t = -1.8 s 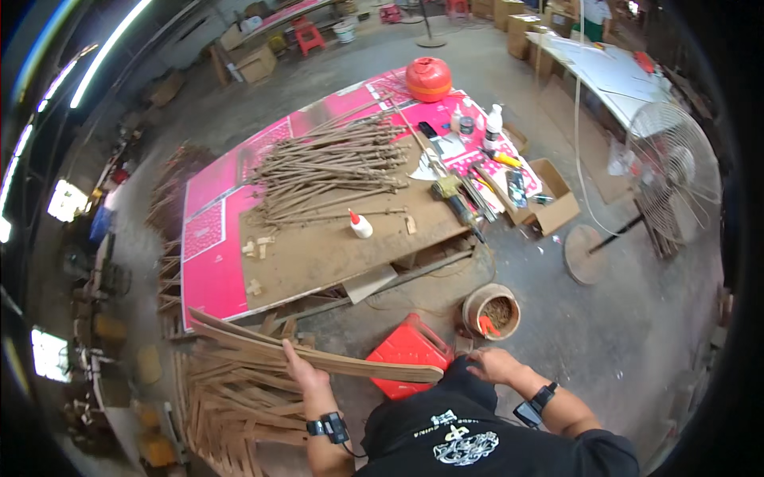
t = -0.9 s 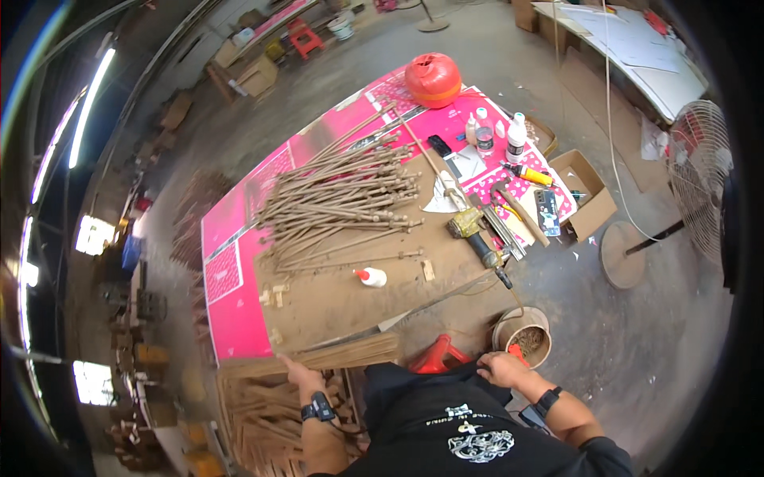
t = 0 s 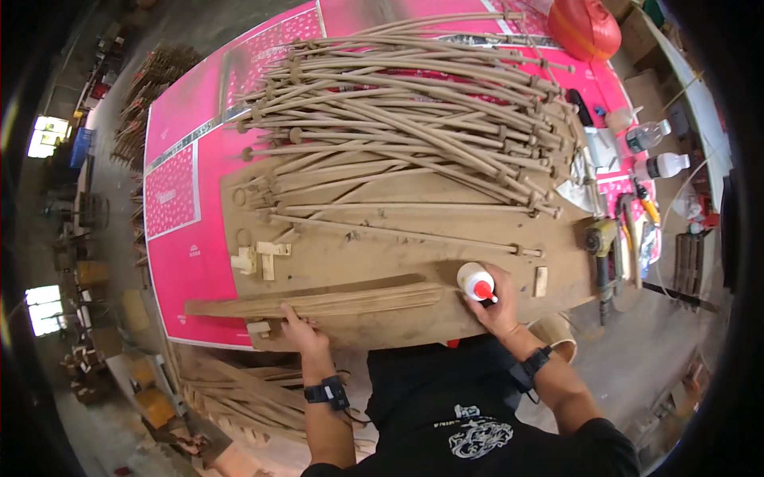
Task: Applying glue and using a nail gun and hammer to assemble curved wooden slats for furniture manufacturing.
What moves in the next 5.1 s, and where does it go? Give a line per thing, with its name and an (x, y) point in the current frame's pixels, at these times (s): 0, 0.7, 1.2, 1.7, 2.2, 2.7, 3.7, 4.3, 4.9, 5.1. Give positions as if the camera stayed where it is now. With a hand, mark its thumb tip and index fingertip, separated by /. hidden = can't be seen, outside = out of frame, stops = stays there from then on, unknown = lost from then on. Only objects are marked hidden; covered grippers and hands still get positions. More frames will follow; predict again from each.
long wooden slat: (313, 302) (308, 262) (313, 246) (289, 237) (300, 225) (383, 227) (421, 88) stops
long wooden slat: (313, 309) (312, 290) (312, 281) (325, 274) (325, 274) (325, 274) (325, 274) (329, 273) (358, 251) (382, 257)
white glue bottle with red nozzle: (475, 281) (477, 325) (481, 313) (483, 306) (487, 309) (493, 313) stops
left hand: (281, 304)/(289, 307) (299, 292)/(304, 285) (277, 286)/(272, 257) (270, 289)/(264, 260) (274, 306)/(261, 284) (351, 343)/(346, 324) (414, 175)/(412, 141) (310, 297)/(300, 274) (354, 274)/(341, 249) (374, 285)/(365, 253)
right hand: (466, 298)/(488, 264) (466, 317)/(480, 292) (473, 305)/(490, 282) (474, 301)/(493, 274) (473, 303)/(492, 279) (476, 306)/(494, 282) (475, 314)/(493, 283) (483, 305)/(500, 281) stops

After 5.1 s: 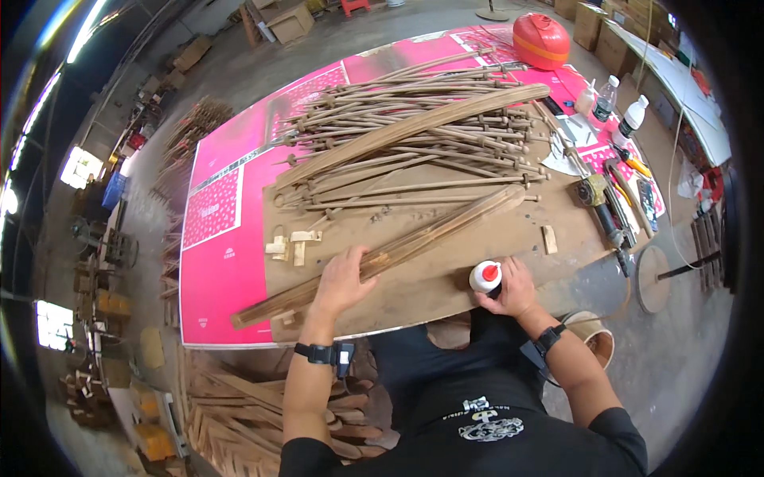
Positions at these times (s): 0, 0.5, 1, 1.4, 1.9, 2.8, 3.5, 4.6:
long wooden slat: (382, 258) (438, 250) (444, 256) (447, 251) (446, 227) (438, 243) (442, 246) (428, 253)
left hand: (374, 277)/(365, 247) (460, 260)/(448, 232) (435, 276)/(423, 251) (441, 271)/(428, 247) (441, 244)/(427, 221) (442, 258)/(429, 235) (439, 263)/(428, 239) (358, 294)/(356, 276)

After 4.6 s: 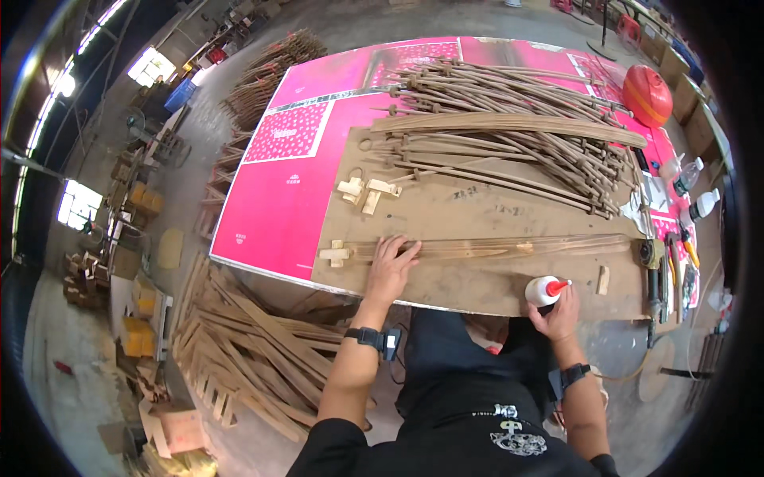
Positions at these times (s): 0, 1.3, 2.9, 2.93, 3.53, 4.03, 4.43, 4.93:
long wooden slat: (516, 123) (516, 123) (510, 231) (506, 232) (509, 242) (502, 244) (502, 245) (510, 245)
left hand: (415, 263)/(419, 244) (425, 257)/(424, 234) (483, 229)/(499, 213) (482, 232)/(498, 217) (500, 252)/(514, 236) (488, 253)/(501, 236) (487, 252)/(500, 236) (483, 248)/(495, 235)
right hand: (532, 303)/(557, 282) (522, 306)/(543, 284) (521, 308)/(540, 284) (520, 309)/(539, 284) (527, 305)/(548, 282) (527, 304)/(549, 283) (528, 304)/(549, 282) (526, 311)/(546, 288)

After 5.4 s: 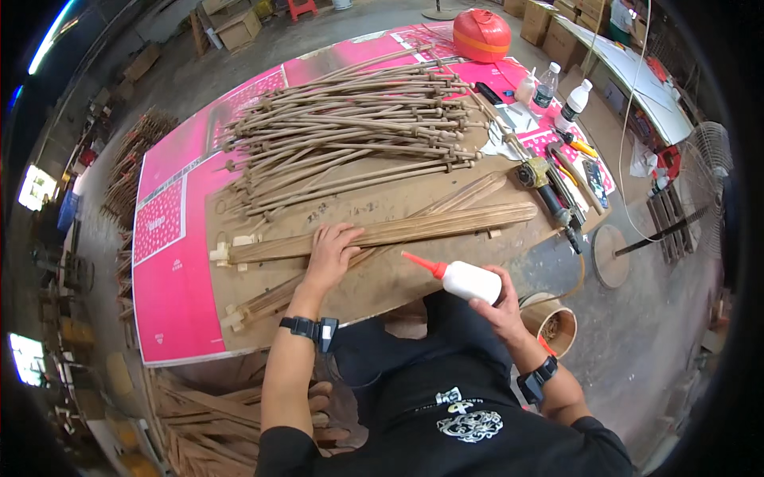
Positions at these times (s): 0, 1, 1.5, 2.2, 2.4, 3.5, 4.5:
white glue bottle with red nozzle: (468, 280) (446, 283) (451, 276) (433, 259) (431, 257) (420, 245) (426, 251)
right hand: (468, 303)/(481, 270) (442, 301)/(461, 266) (448, 294)/(470, 260) (434, 277)/(445, 243) (433, 274)/(441, 242) (425, 260)/(427, 231) (431, 263)/(433, 236)

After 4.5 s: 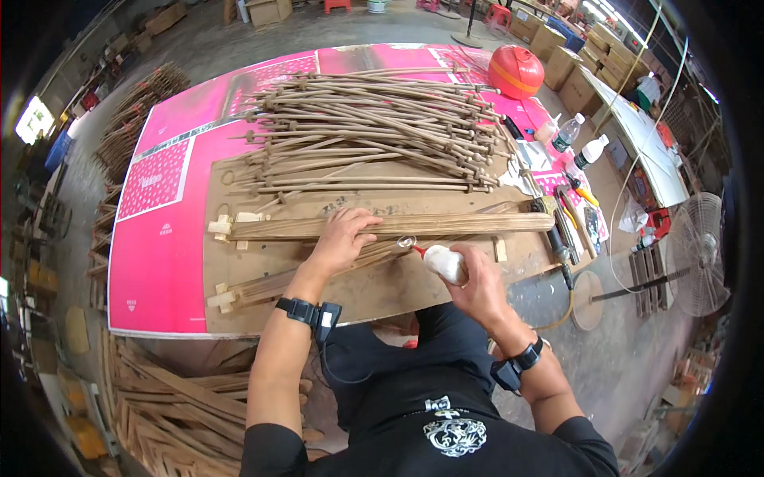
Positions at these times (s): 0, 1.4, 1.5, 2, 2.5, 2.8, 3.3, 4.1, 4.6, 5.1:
long wooden slat: (394, 225) (395, 240) (395, 239) (410, 244) (406, 246) (397, 244) (398, 245) (414, 244) (415, 243) (393, 246)
white glue bottle with red nozzle: (444, 262) (468, 291) (453, 288) (421, 277) (420, 278) (426, 276) stops
left hand: (373, 239)/(378, 223) (369, 253)/(374, 233) (368, 253)/(373, 232) (363, 255)/(369, 233) (362, 256)/(366, 235) (365, 257)/(370, 235) (368, 257)/(368, 230) (368, 240)/(364, 219) (367, 229)/(363, 219) (370, 230)/(364, 218)
right hand: (446, 275)/(454, 249) (450, 306)/(465, 277) (436, 302)/(453, 273) (409, 291)/(418, 262) (406, 295)/(418, 261) (438, 296)/(453, 256) (442, 261)/(441, 243) (436, 261)/(434, 246) (451, 259)/(453, 239) (576, 236)/(580, 227)

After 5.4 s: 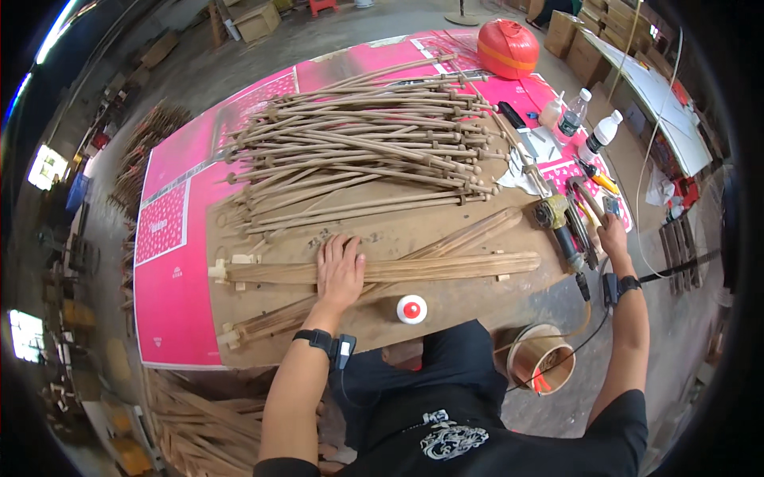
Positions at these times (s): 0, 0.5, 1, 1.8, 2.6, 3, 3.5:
long wooden slat: (382, 271) (380, 270) (376, 271) (377, 268) (376, 270) (377, 268) (400, 267)
wooden-handled hammer: (591, 203) (571, 210) (522, 251) (430, 276) (422, 278) (431, 262) (552, 222)
left hand: (361, 258)/(354, 238) (363, 256)/(357, 238) (365, 255)/(358, 235) (365, 254)/(355, 232) (362, 253)/(351, 230) (359, 254)/(349, 229) (374, 267)/(351, 236)
right hand: (603, 229)/(606, 217) (563, 266)/(560, 252) (497, 308)/(496, 275) (468, 303)/(471, 284) (457, 299)/(462, 279) (460, 295)/(471, 279) (561, 259)/(572, 248)

